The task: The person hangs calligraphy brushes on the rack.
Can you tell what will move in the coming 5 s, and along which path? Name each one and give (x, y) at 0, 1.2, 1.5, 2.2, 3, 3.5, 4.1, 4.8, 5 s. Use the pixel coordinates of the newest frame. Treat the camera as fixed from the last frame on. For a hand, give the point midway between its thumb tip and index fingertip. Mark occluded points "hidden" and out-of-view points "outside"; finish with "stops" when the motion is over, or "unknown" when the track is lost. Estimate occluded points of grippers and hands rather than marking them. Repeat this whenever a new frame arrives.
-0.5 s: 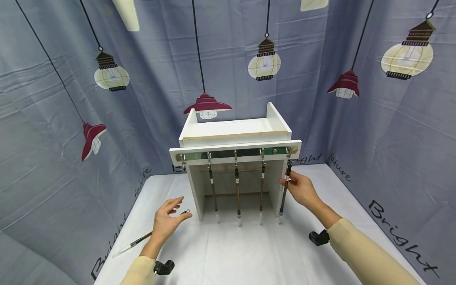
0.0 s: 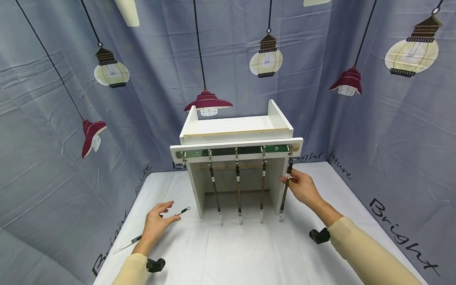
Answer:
calligraphy brush with brown and black handle: (151, 230) (152, 230) (152, 230) (153, 231) (157, 225) (159, 219) (161, 210) (165, 206) (166, 204)
left hand: (182, 209) (176, 217) (177, 217) (179, 218) (179, 210) (178, 203) (179, 194) (178, 190) (179, 189)

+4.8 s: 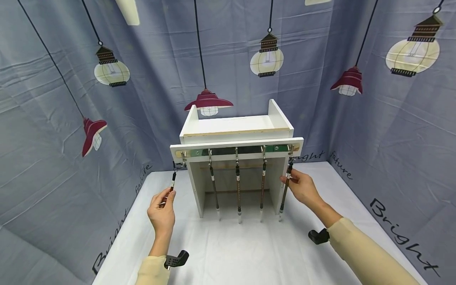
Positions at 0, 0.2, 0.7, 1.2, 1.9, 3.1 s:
calligraphy brush with brown and black handle: (165, 205) (166, 203) (169, 203) (172, 203) (177, 199) (190, 195)
left hand: (178, 189) (179, 188) (182, 188) (185, 189) (189, 186) (195, 183)

